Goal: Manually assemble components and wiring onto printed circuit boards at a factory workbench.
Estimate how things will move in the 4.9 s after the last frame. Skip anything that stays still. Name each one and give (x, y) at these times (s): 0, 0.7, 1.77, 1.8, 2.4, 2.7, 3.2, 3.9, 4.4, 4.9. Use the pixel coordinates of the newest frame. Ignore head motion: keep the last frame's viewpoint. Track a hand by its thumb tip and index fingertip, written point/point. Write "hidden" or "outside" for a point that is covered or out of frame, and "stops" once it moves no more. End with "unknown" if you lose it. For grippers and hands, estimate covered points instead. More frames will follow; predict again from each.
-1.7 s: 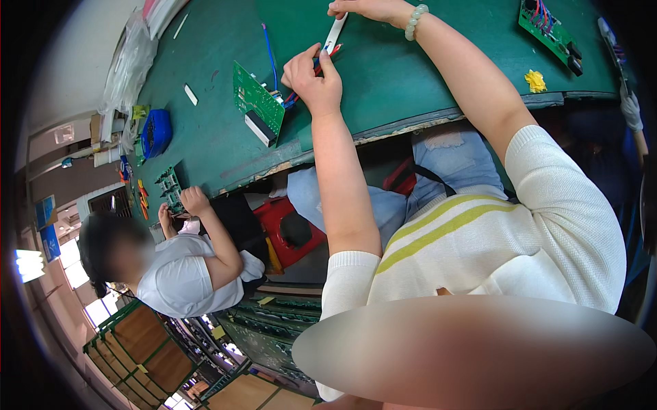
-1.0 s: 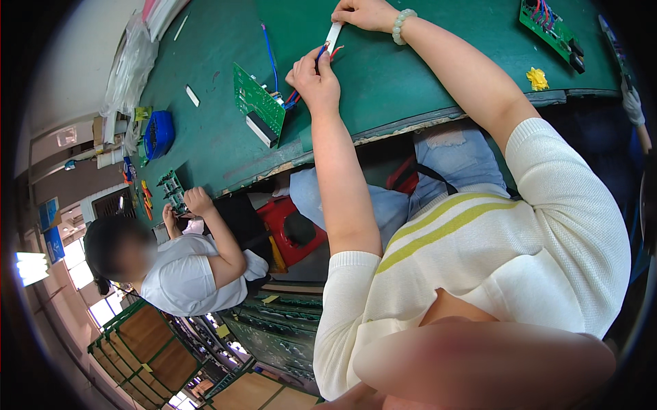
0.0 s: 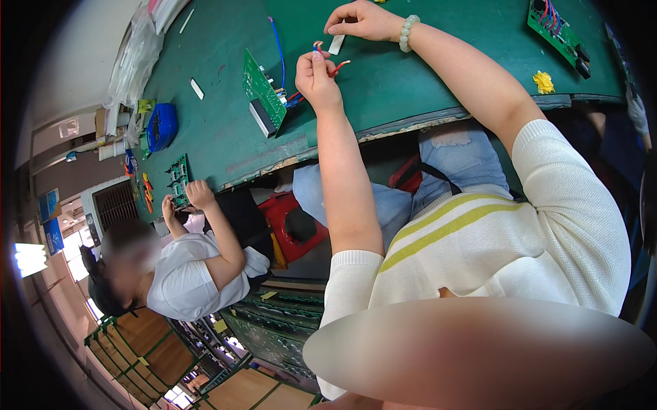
white utility knife: (338, 41) (344, 29) (337, 39) (337, 39) (337, 44) (340, 43) (339, 45) (343, 27) (339, 36) (339, 41)
left hand: (316, 51)/(327, 56) (327, 50)/(329, 55) (320, 48)/(329, 58) (319, 48)/(329, 58) (324, 48)/(331, 55) stops
right hand: (335, 33)/(334, 32) (335, 38)/(329, 46) (333, 46)/(326, 38) (333, 45)/(326, 37) (333, 40)/(333, 38) (340, 40)/(339, 42) (335, 39)/(333, 46) (350, 45)/(352, 47) (341, 41)/(334, 36) (339, 41)/(336, 37)

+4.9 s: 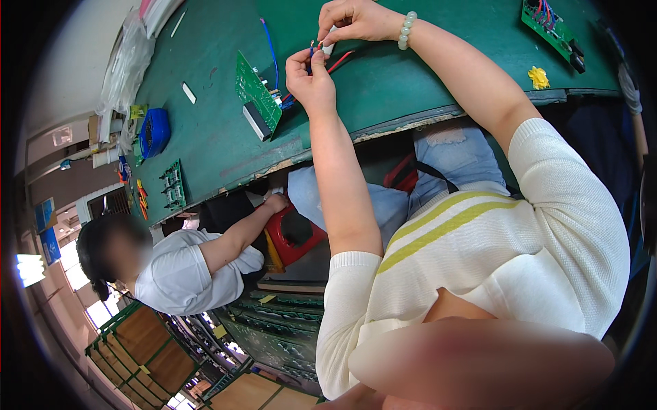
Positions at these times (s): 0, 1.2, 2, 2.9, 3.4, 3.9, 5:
green circuit board with wires: (259, 96) (258, 97) (254, 98) (250, 92) (240, 80) (259, 26) hidden
white utility knife: (330, 43) (333, 30) (329, 32) (329, 35) (336, 23) stops
left hand: (320, 51)/(313, 52) (317, 51)/(312, 50) (331, 65)/(326, 55) (272, 93)/(238, 118) (287, 86)/(220, 111) (322, 50)/(248, 47) (303, 76)/(278, 78)
right hand: (329, 43)/(327, 38) (344, 41)/(341, 43) (342, 5)/(319, 5) (334, 13)/(318, 13) (315, 7)/(301, 12) (307, 39)/(299, 41) unknown

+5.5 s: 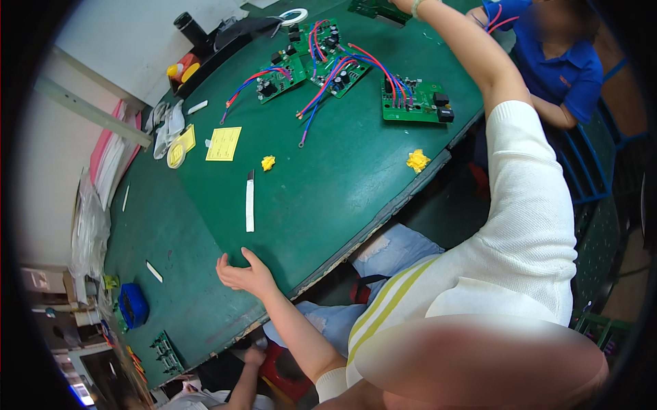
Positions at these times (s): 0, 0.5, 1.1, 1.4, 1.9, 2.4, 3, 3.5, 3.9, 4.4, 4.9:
green circuit board with wires: (380, 8) (362, 20) hidden hidden hidden hidden hidden hidden hidden hidden hidden
white utility knife: (249, 202) (249, 202) (249, 202) (248, 216) (220, 225) (227, 221) (235, 215) (235, 219) (228, 206) (242, 167) (242, 167)
green circuit board with wires: hidden hidden hidden hidden hidden hidden hidden hidden outside (250, 278) (241, 228)
left hand: (242, 255)/(223, 262) (247, 242)/(229, 244) (257, 245)/(248, 245) (294, 286)/(276, 283) outside unknown
right hand: (381, 4)/(383, 4) (381, 39)/(383, 34) (268, 178)/(261, 175) (253, 201)/(246, 196) (225, 217)/(218, 216) (228, 207)/(217, 209) (234, 213)/(224, 217) (236, 208)/(224, 218) (233, 197)/(225, 203) (253, 175)/(240, 162) (244, 166)/(239, 167)

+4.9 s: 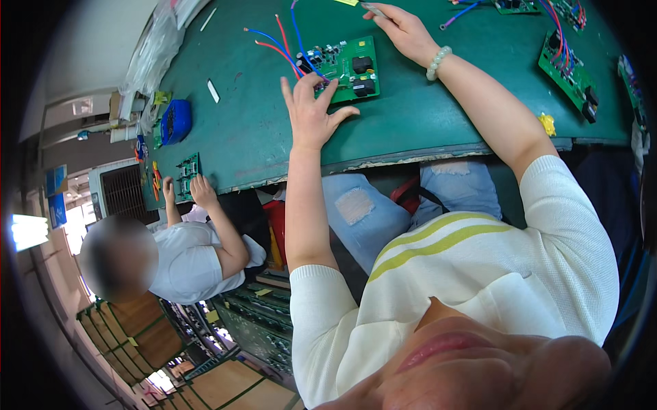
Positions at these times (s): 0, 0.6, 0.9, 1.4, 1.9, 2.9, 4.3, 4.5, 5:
white utility knife: (376, 11) (372, 43) (375, 52) (370, 49) (363, 47) (371, 65) hidden (376, 54) (368, 64)
left hand: (355, 107)/(336, 80) (325, 79)/(289, 75) (320, 79)/(295, 80) (323, 76)/(300, 77) (324, 77)/(302, 79) (323, 82)/(302, 83) (326, 79)/(306, 80) (324, 78)/(303, 81) (329, 78)/(309, 81)
right hand: (377, 13)/(369, 13) (372, 45)/(370, 30) (374, 56)/(368, 41) (375, 55)/(370, 44) (370, 52)/(366, 43) (374, 67)/(370, 46) (362, 62)/(379, 46) (362, 61)/(381, 42) (404, 28)/(433, 23)

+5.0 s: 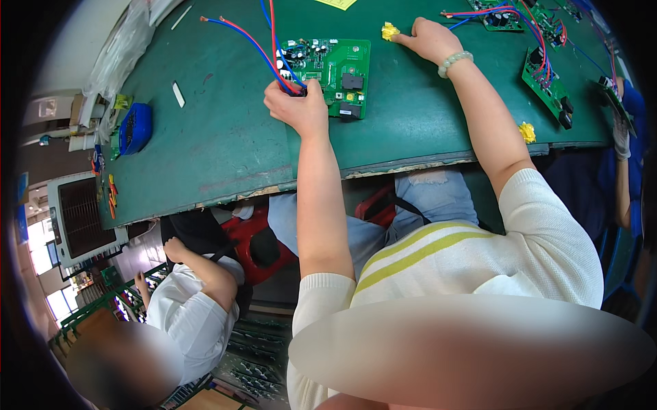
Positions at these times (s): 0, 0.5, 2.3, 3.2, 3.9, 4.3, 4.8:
white utility knife: (357, 71) (348, 82) (374, 81) (380, 81) (376, 85) (359, 77) (361, 57)
green circuit board with wires: (326, 78) (306, 78) (300, 76) (303, 74) stops
left hand: (310, 85)/(289, 86) (294, 85)/(272, 92) (290, 88)/(272, 94) (291, 85)/(270, 92) (294, 83)/(278, 91) (293, 83)/(273, 91) (295, 82)/(267, 90)
right hand: (390, 38)/(418, 35) (354, 83)/(360, 78) (343, 87)/(363, 85) (348, 85)/(365, 84) (344, 88)/(365, 86) (343, 88)/(369, 84) (394, 32)/(419, 41)

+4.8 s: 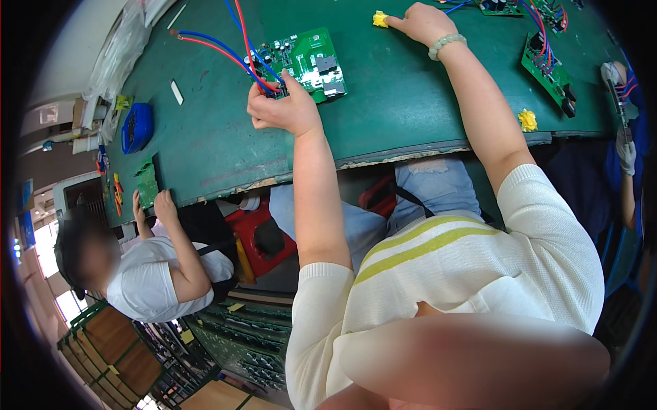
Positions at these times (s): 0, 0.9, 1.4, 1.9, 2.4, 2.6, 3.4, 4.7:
white utility knife: (353, 46) (354, 7) (341, 28) (334, 55) (344, 56) (339, 56) (352, 63) (330, 69)
green circuit board with wires: (300, 68) (295, 70) (265, 79) (295, 95) (300, 96) (299, 96) (300, 103) (303, 104)
left hand: (288, 74)/(261, 84) (311, 99)/(296, 78) (223, 99)/(245, 89) (261, 108)/(255, 90) (257, 106)/(266, 79) (256, 106)/(267, 77) (250, 114)/(265, 90) (259, 109)/(272, 77)
right hand: (388, 20)/(414, 28) (365, 14)/(362, 6) (345, 35)/(337, 22) (334, 60)/(319, 42) (336, 60)/(324, 44) (334, 61)/(322, 49) (323, 78)/(308, 69) (299, 82)/(282, 71)

